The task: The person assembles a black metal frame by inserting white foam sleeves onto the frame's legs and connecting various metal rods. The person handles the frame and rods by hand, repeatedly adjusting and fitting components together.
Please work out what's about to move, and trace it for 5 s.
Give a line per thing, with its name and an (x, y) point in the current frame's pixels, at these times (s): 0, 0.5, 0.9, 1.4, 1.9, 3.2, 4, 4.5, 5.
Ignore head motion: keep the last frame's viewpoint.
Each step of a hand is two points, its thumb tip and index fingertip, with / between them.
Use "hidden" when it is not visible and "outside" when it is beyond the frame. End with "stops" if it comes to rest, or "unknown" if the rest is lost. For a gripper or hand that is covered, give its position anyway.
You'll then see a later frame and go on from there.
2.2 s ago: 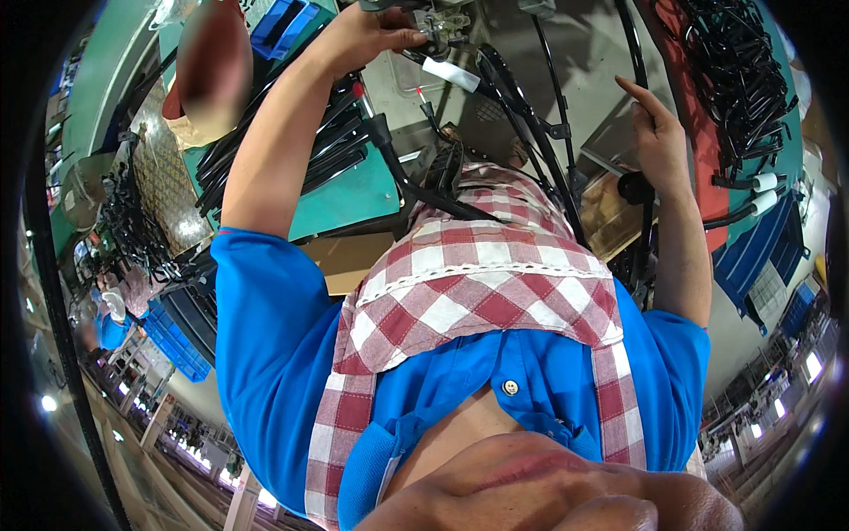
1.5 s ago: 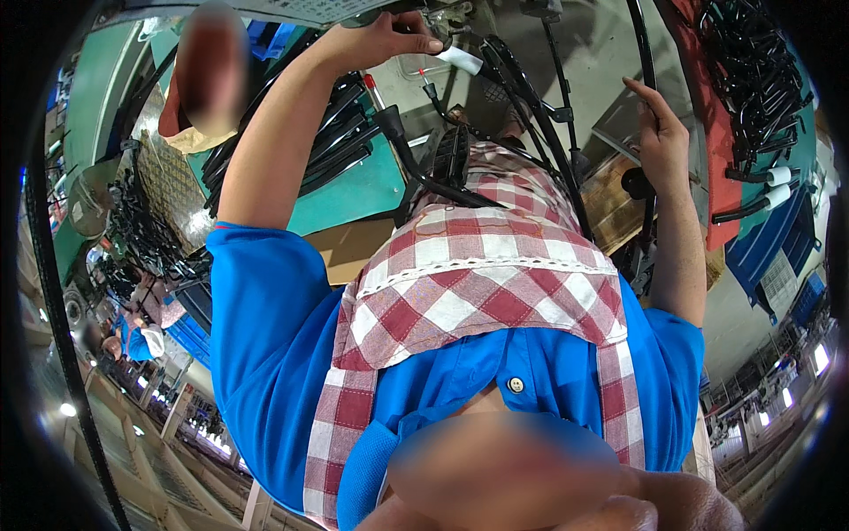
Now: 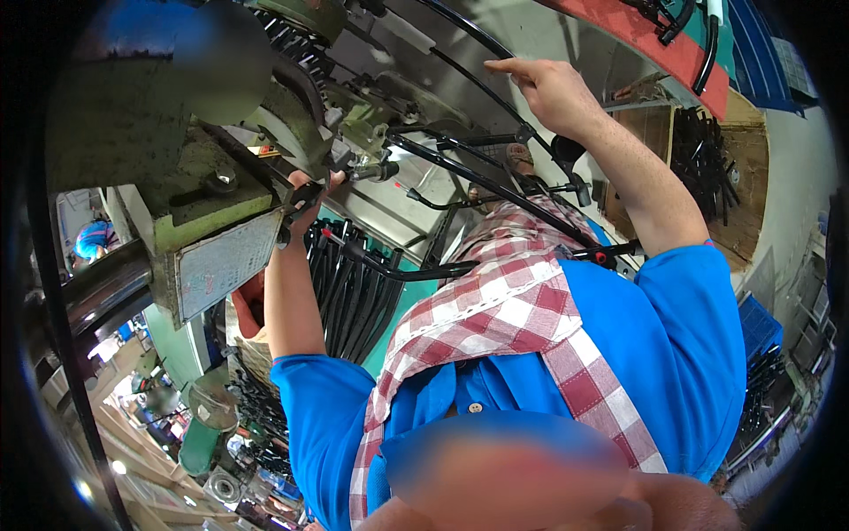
black metal folding frame: (497, 183) (496, 174) (489, 184) (478, 172) (478, 170) (504, 146) (475, 170) (485, 173) (494, 154)
left hand: (322, 176)/(316, 180) (322, 169)/(323, 177) (320, 202)/(316, 186) (345, 176)/(331, 170) (346, 164)/(336, 157) (397, 286)/(378, 280) (397, 253)/(382, 241) (413, 289)/(390, 268) (380, 235)/(367, 230)
right hand: (515, 75)/(489, 61) (507, 64)/(483, 51) (493, 60)/(463, 47) (495, 57)/(469, 48) (496, 60)/(472, 50) (521, 49)/(493, 38) (518, 22)/outside outside (525, 83)/(525, 68)

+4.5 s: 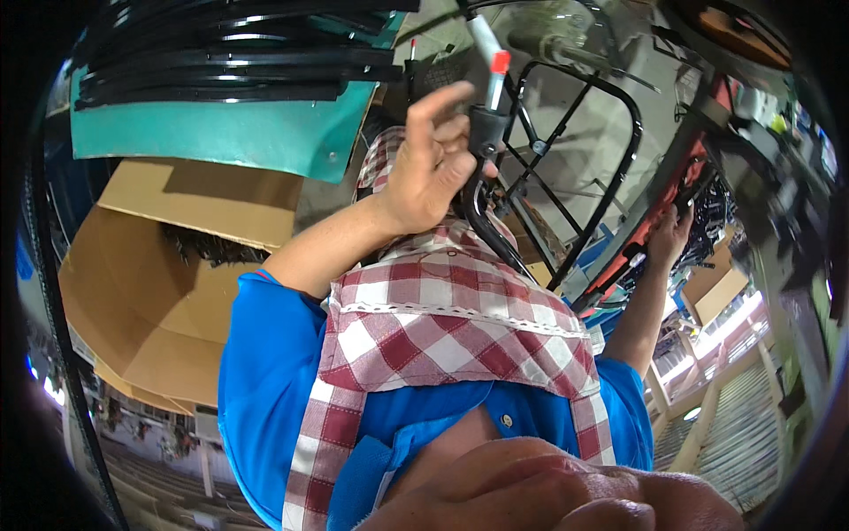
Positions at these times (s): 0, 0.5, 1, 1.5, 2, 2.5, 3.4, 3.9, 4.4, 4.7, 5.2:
black metal folding frame: (557, 173) (542, 152) (522, 183) (511, 170) (504, 166) (509, 138) (512, 129) (519, 134) (531, 129) (541, 104) (537, 113)
curved black metal tube: (624, 296) (624, 296) (624, 296) (624, 296) (612, 289) (643, 293) (588, 171) (636, 261) (644, 361) (692, 374) (555, 221)
white foam sleeve: (639, 293) (639, 293) (639, 293) (634, 292) (630, 290) (681, 300) (551, 183) (625, 233) (648, 337) (699, 353) (541, 195)
left hand: (466, 158)/(458, 85) (438, 20)/outside (516, 144)/(542, 142) (483, 193)/(493, 168) (482, 191)/(491, 166) (510, 204)/(532, 165) (515, 219)/(533, 196) (579, 285)/(574, 271) (602, 375)/(631, 346) (657, 411)/(693, 357) (495, 140)/(546, 157)
right hand: (668, 205)/(680, 197) (596, 173)/(598, 163) (571, 198)/(578, 188) (609, 236)/(614, 238) (580, 274)/(571, 273) (569, 264)/(559, 254) (561, 219)/(551, 215) (553, 222)/(557, 213) (559, 216)/(561, 209) (558, 220)/(562, 213) (556, 217)/(566, 204)

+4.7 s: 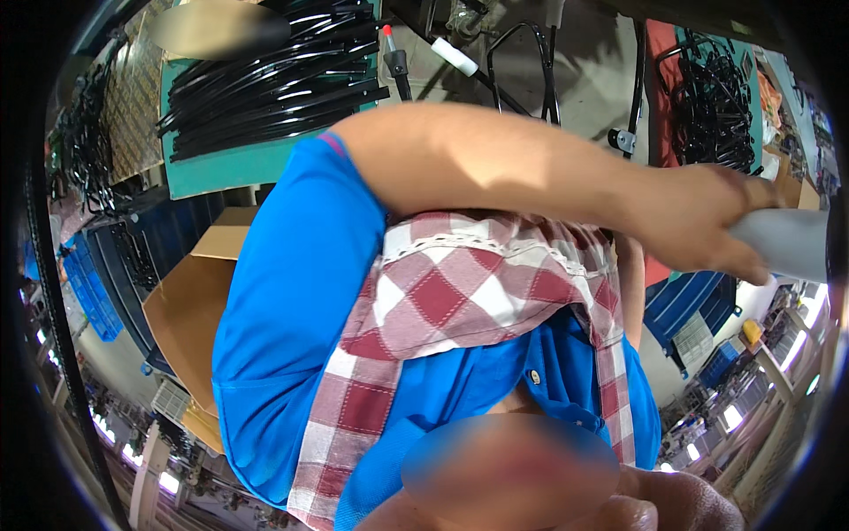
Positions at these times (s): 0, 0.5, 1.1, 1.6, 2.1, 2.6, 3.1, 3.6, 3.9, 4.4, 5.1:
black metal folding frame: (549, 100) (549, 109) (554, 118) (554, 127) (550, 137) (550, 157) (549, 160) (551, 176) (546, 199) (545, 181) (561, 143)
curved black metal tube: (776, 243) (539, 129) (496, 109) (490, 125) (493, 139) (472, 68) (493, 81) (489, 71) (490, 85) (488, 94) (487, 129)
white foam sleeve: (783, 244) (543, 126) (491, 95) (486, 113) (482, 120) (431, 19) (478, 35) (525, 76) (534, 106) (576, 164) (566, 175)
left hand: (754, 289)/(765, 218) (492, 116)/(533, 106) (467, 119)/(500, 93) (465, 137)/(495, 123) (484, 153)/(502, 133) (416, 80)/(447, 51) (463, 91)/(504, 72) (550, 131)/(562, 124) (567, 172)/(580, 166) (524, 138)/(533, 133) (483, 130)/(478, 119)
right hand: (608, 201)/(611, 195) (605, 198)/(611, 184) (608, 183)/(607, 187) (605, 186)/(609, 191) (607, 178)/(611, 172) (610, 181)/(623, 161) (622, 196)/(609, 190) (597, 212)/(605, 196) (601, 218)/(602, 202) (595, 215)/(598, 192) (607, 220)/(610, 203)

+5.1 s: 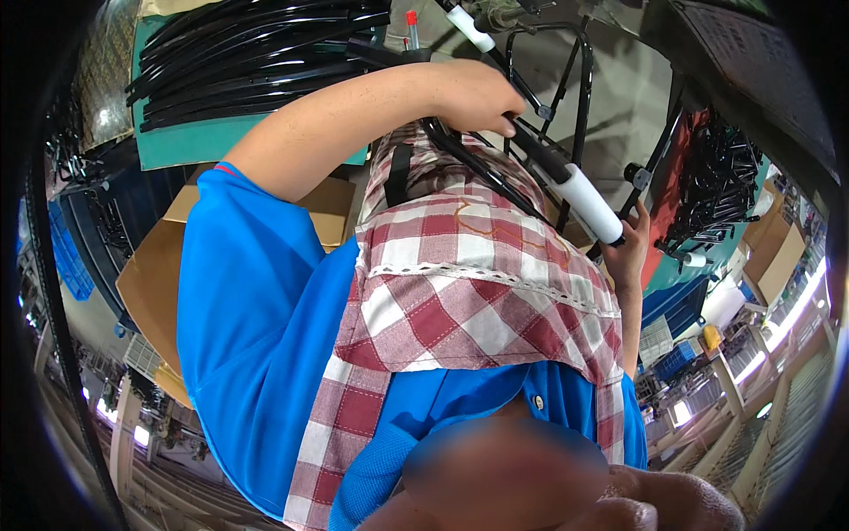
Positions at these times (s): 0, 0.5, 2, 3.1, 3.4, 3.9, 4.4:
black metal folding frame: (577, 146) (580, 131) (545, 135) (554, 145) (554, 149) (545, 129) (561, 145)
curved black metal tube: (511, 126) (509, 96) (616, 69) (593, 80) (589, 78) (552, 61) (564, 67)
white foam sleeve: (589, 204) (595, 205) (664, 233) (656, 229) (654, 225) (636, 186) (616, 167)
left hand: (510, 132)/(505, 115) (527, 134)/(517, 109) outside outside outside (445, 6)/(445, 8) outside
right hand: (606, 235)/(613, 219) (604, 242)/(609, 223) (652, 253)/(654, 248) (651, 258)/(654, 249) (651, 257)/(654, 248) (643, 224)/(646, 210) (616, 202)/(621, 185)

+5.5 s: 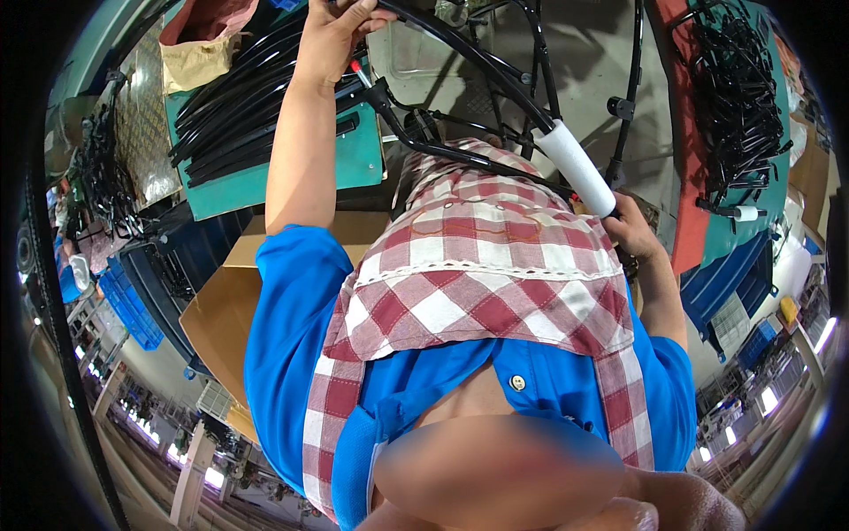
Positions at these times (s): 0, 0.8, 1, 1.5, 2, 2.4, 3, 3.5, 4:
black metal folding frame: (537, 113) (525, 127) stops
curved black metal tube: (488, 69) (472, 81) (479, 77) (475, 82) (479, 58) (509, 27) (515, 17) (514, 12) (507, 16)
white foam sleeve: (576, 169) (592, 153) (588, 145) (565, 139) (555, 110) (573, 74) (576, 56) (580, 51) (571, 53)
left hand: outside (370, 41)/(382, 34) (383, 39)/(393, 38) (394, 40)/(404, 42) (402, 19)/(416, 33) outside/(440, 7) outside outside outside
right hand: (601, 222)/(591, 204) (645, 201)/(657, 210) (642, 201)/(657, 211) (626, 203)/(645, 214) (612, 168)/(625, 179) (621, 127)/(630, 138) (625, 95)/(624, 113) (634, 91)/(641, 112) (620, 92)/(634, 114)

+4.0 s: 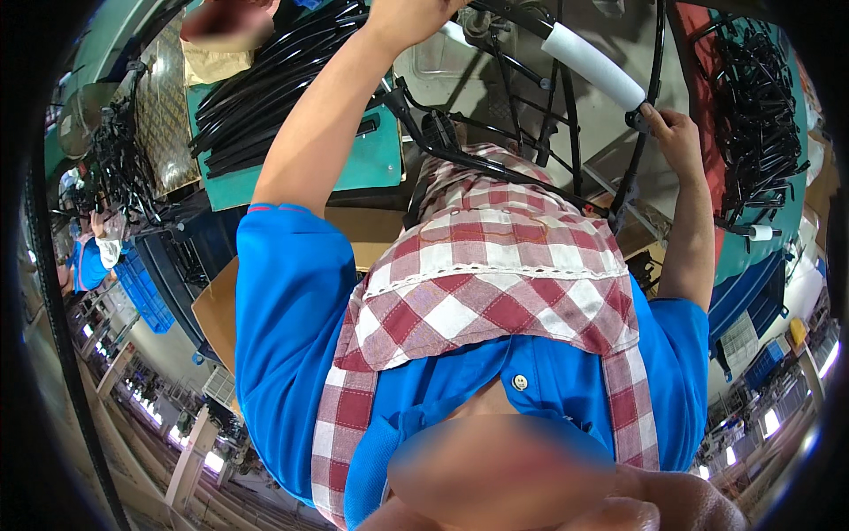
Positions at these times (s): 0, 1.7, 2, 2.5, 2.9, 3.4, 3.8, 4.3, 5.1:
black metal folding frame: (560, 130) (587, 141) (593, 139) (575, 150) (591, 155) (590, 151) (595, 149) (591, 144) (547, 148)
curved black metal tube: (533, 24) (536, 49) (546, 52) (548, 56) (552, 55) (549, 57) (543, 54) stops
white foam sleeve: (596, 65) (593, 91) (603, 99) (602, 101) (607, 102) (604, 106) (600, 101) stops
left hand: (476, 1)/outside (466, 32)/(454, 5) (487, 29)/(498, 4) (463, 13)/(486, 4) (494, 35)/(510, 3) (499, 44)/(520, 2) (498, 42)/(511, 3) (470, 43)/(470, 11) (480, 27)/outside
right hand: (642, 107)/(655, 130) (586, 178)/(590, 189) (587, 183)/(596, 188) (586, 193)/(596, 193) (581, 190)/(596, 193) (574, 192)/(592, 197) (576, 188)/(592, 191) stops

